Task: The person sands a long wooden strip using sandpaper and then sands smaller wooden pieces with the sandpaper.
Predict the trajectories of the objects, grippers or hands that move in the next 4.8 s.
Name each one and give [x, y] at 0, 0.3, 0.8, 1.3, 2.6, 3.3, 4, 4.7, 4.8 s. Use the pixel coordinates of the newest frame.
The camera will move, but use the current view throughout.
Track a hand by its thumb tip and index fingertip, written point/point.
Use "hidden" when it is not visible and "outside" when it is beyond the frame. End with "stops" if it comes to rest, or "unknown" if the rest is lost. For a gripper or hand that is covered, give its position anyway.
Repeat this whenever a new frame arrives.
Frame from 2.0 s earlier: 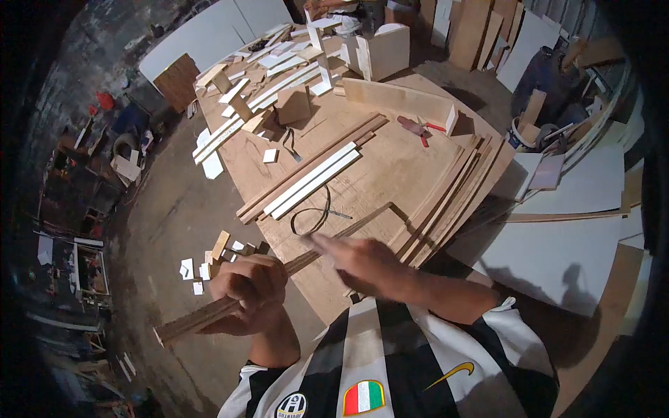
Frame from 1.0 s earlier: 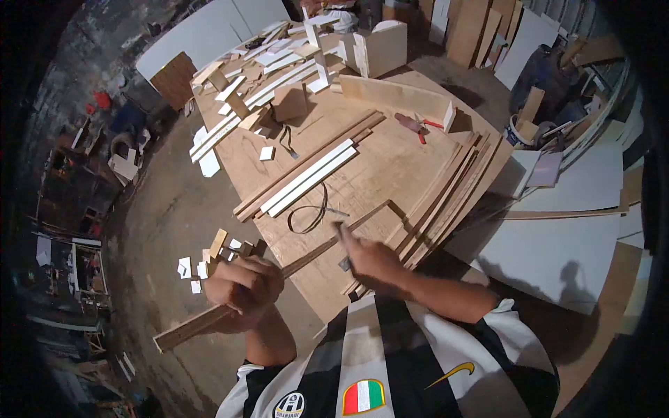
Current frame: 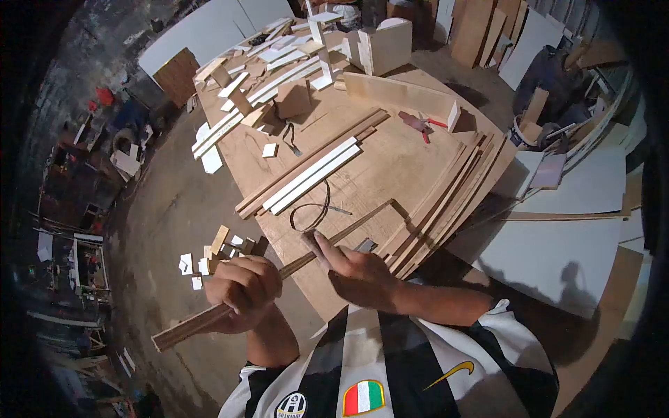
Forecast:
sandpaper sanding block: [313, 243] [307, 254] [346, 234] [343, 236] [348, 232] [329, 246] [353, 229] [340, 225] [316, 238]
left hand: [192, 330]/[241, 305] [206, 327]/[245, 306] [217, 323]/[248, 310] [203, 327]/[245, 308] [210, 349]/[248, 314] [198, 335]/[232, 299] [191, 328]/[232, 298] [188, 318]/[226, 287] [187, 318]/[227, 286]
right hand: [339, 264]/[325, 232] [331, 283]/[318, 244] [355, 249]/[346, 227] [361, 257]/[347, 227] [350, 259]/[348, 232] [337, 275]/[335, 238] [355, 249]/[354, 222] [348, 251]/[346, 221] [333, 267]/[325, 234]

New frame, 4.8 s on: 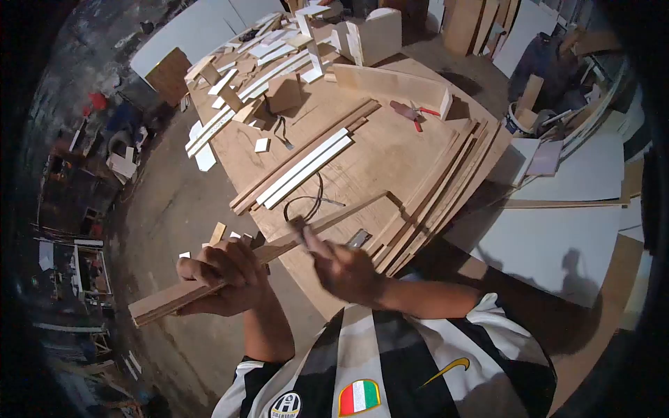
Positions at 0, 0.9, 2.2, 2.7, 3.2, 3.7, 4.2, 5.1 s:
long wooden strip: [274, 249] [288, 237] [291, 237] [288, 242] [289, 251] [291, 260] [296, 263] [295, 258]
sandpaper sanding block: [301, 230] [342, 213] [341, 211] [355, 207] [339, 213] [330, 226] [359, 209] [369, 205]
left hand: [174, 312]/[210, 279] [179, 317]/[215, 277] [175, 313]/[197, 276] [178, 317]/[196, 278] [190, 330]/[212, 295] [195, 342]/[225, 307] [202, 351]/[236, 312] [195, 337]/[228, 303]
right hand: [320, 259]/[310, 225] [353, 237]/[350, 210] [357, 229]/[351, 207] [363, 226]/[358, 199] [355, 233]/[343, 210] [347, 251]/[337, 225] [370, 223]/[360, 207] [373, 220]/[366, 202]

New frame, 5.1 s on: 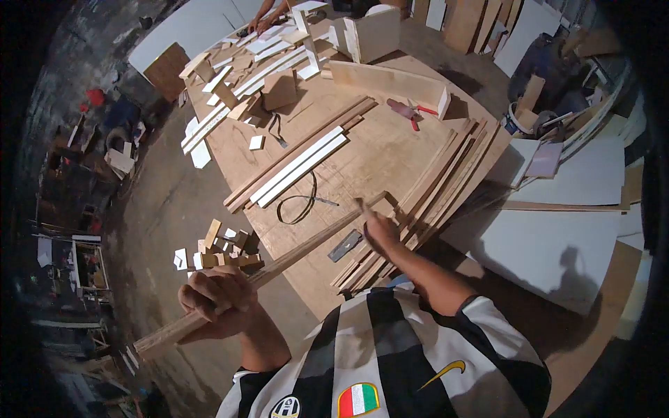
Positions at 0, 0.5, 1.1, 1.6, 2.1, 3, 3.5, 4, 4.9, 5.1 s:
long wooden strip: [277, 266] [276, 261] [279, 276] [286, 279] [285, 267] [275, 262] [276, 262] [277, 262] [276, 261] [272, 264]
sandpaper sanding block: [361, 207] [344, 215] [322, 234] [328, 231] [325, 235] [338, 220] [354, 209] [361, 208] [315, 234] [344, 212]
left hand: [180, 342]/[211, 310] [175, 340]/[209, 306] [188, 360]/[227, 323] [193, 366]/[235, 327] [182, 353]/[218, 316] [173, 333]/[205, 303] stops
right hand: [365, 222]/[358, 204] [352, 232]/[350, 212] [343, 260]/[328, 229] [346, 252]/[336, 223] [343, 257]/[337, 226] [350, 240]/[344, 216] [359, 225]/[355, 204] [367, 221]/[365, 201] [334, 259]/[323, 227] [351, 233]/[345, 209]

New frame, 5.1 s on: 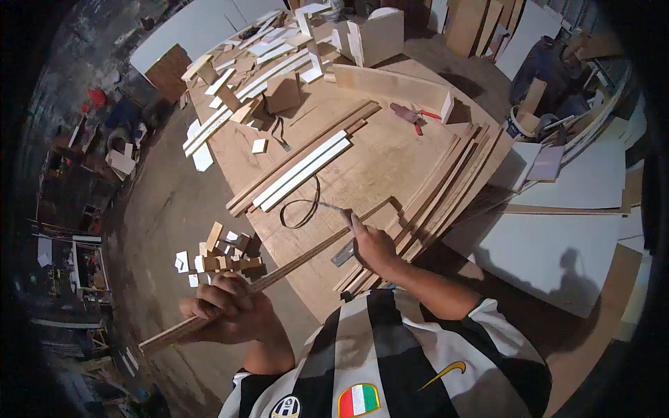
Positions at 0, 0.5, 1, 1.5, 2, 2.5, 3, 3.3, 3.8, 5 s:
long wooden strip: [280, 273] [280, 281] [282, 286] [291, 288] [285, 288] [284, 289] [285, 274] [287, 270] [291, 267] [299, 268]
sandpaper sanding block: [349, 218] [326, 239] [333, 245] [349, 236] [320, 257] [307, 267] [352, 224] [366, 217] [346, 231] [355, 224]
left hand: [181, 341]/[213, 314] [185, 345]/[218, 322] [195, 343]/[226, 330] [205, 348]/[234, 335] [205, 348]/[233, 335] [203, 345]/[232, 331] [191, 337]/[219, 321] [190, 334]/[220, 320] [195, 334]/[218, 318] [199, 361]/[229, 320]
right hand: [356, 239]/[350, 215] [346, 261]/[333, 233] [355, 267]/[341, 240] [362, 254]/[354, 230] [343, 282]/[332, 247] [332, 293]/[320, 260] [359, 249]/[354, 219] [373, 235]/[368, 213] [363, 248]/[354, 224] [365, 243]/[361, 218]

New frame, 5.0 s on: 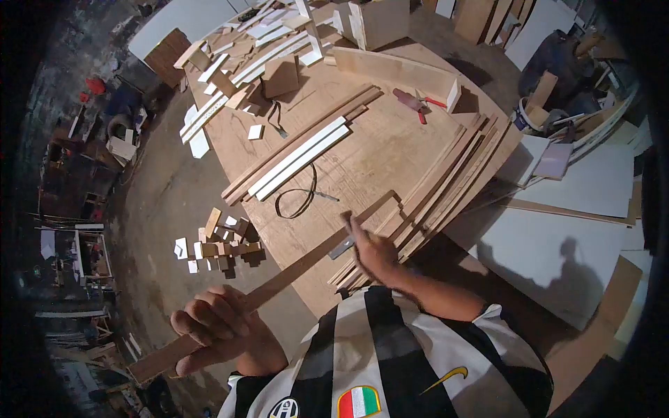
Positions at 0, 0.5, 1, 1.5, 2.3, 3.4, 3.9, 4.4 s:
long wooden strip: [277, 283] [280, 279] [290, 285] [296, 299] [298, 308] [291, 289] [286, 295] [284, 302]
sandpaper sanding block: [348, 222] [372, 209] [349, 226] [353, 222] [356, 232] [363, 223] [355, 227] [318, 253]
left hand: [181, 374]/[206, 337] [178, 367]/[205, 331] [191, 380]/[205, 342] [200, 393]/[227, 359] [211, 400]/[225, 364] [185, 373]/[215, 349] stops
right hand: [358, 242]/[355, 215] [373, 228]/[373, 205] [365, 244]/[361, 214] [366, 240]/[358, 215] [372, 245]/[362, 226] [379, 234]/[374, 210] [368, 248]/[361, 218] [349, 266]/[336, 236]

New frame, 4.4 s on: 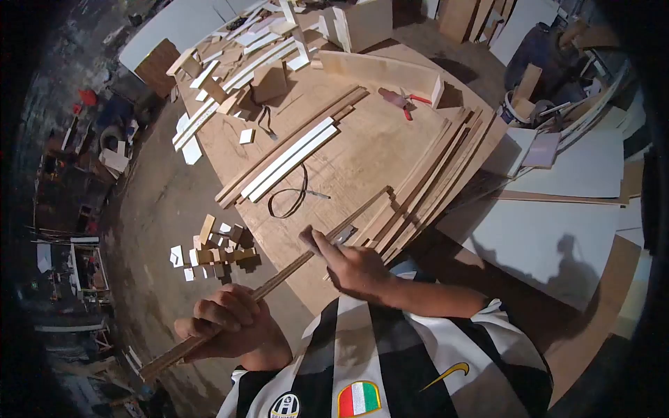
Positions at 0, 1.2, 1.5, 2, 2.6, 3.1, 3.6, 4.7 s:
long wooden strip: [278, 279] [260, 284] [262, 287] [263, 293] [264, 298] [266, 296] [264, 295] [261, 286]
sandpaper sanding block: [310, 239] [298, 247] [293, 251] [298, 251] [292, 256] [321, 234] [310, 235] [289, 246]
right hand: [341, 251]/[327, 222] [327, 262]/[312, 235] [318, 272]/[307, 239] [321, 274]/[313, 242] [315, 279]/[302, 246] [336, 258]/[330, 225] [329, 258]/[321, 226] [313, 268]/[296, 237]

